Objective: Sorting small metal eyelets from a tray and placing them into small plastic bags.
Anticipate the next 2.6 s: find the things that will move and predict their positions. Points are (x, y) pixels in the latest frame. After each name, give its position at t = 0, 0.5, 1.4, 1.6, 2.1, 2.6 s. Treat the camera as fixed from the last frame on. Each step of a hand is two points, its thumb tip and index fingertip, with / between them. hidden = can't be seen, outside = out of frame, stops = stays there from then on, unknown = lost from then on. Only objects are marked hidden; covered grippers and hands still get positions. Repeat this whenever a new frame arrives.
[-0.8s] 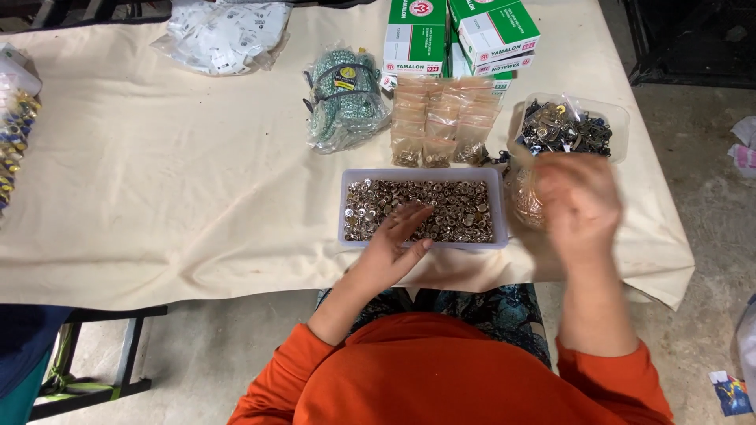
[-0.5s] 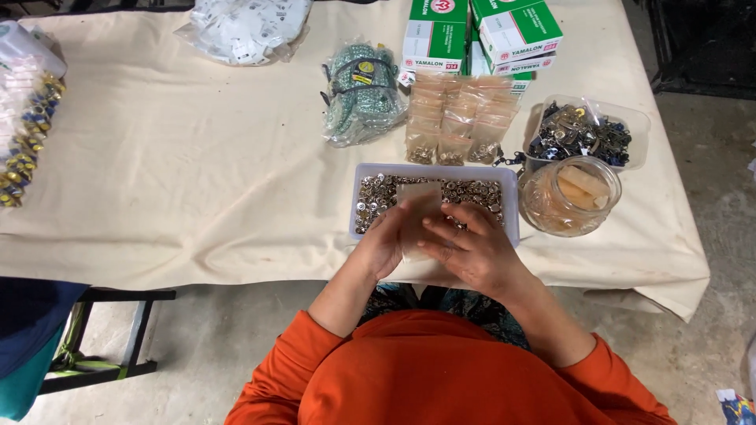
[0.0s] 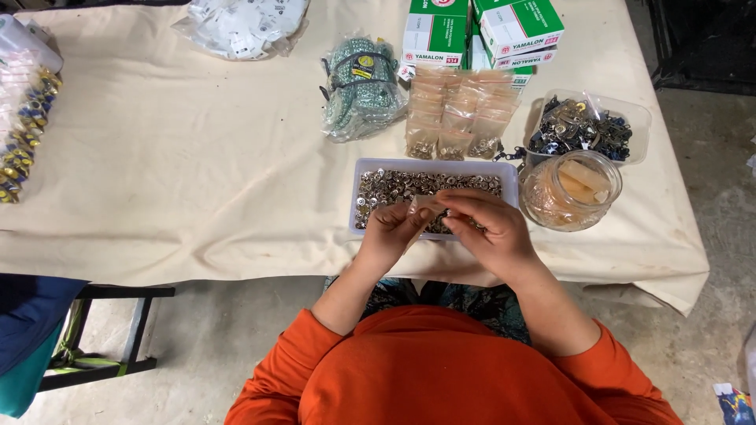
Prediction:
small clear plastic bag: (425, 207) (428, 232) (434, 277) (424, 265) (400, 190) (421, 194)
pinch of small metal eyelets: hidden hidden hidden hidden (457, 179) (434, 179)
left hand: (445, 204)/(442, 221) (443, 254)/(447, 233) (427, 293)/(447, 259) (416, 284)/(434, 253) (408, 208)/(399, 176) (432, 208)/(422, 177)
right hand: (444, 220)/(439, 200) (431, 263)/(430, 266) (391, 222)/(367, 213) (401, 222)/(389, 215) (461, 190)/(455, 184) (440, 179)/(435, 174)

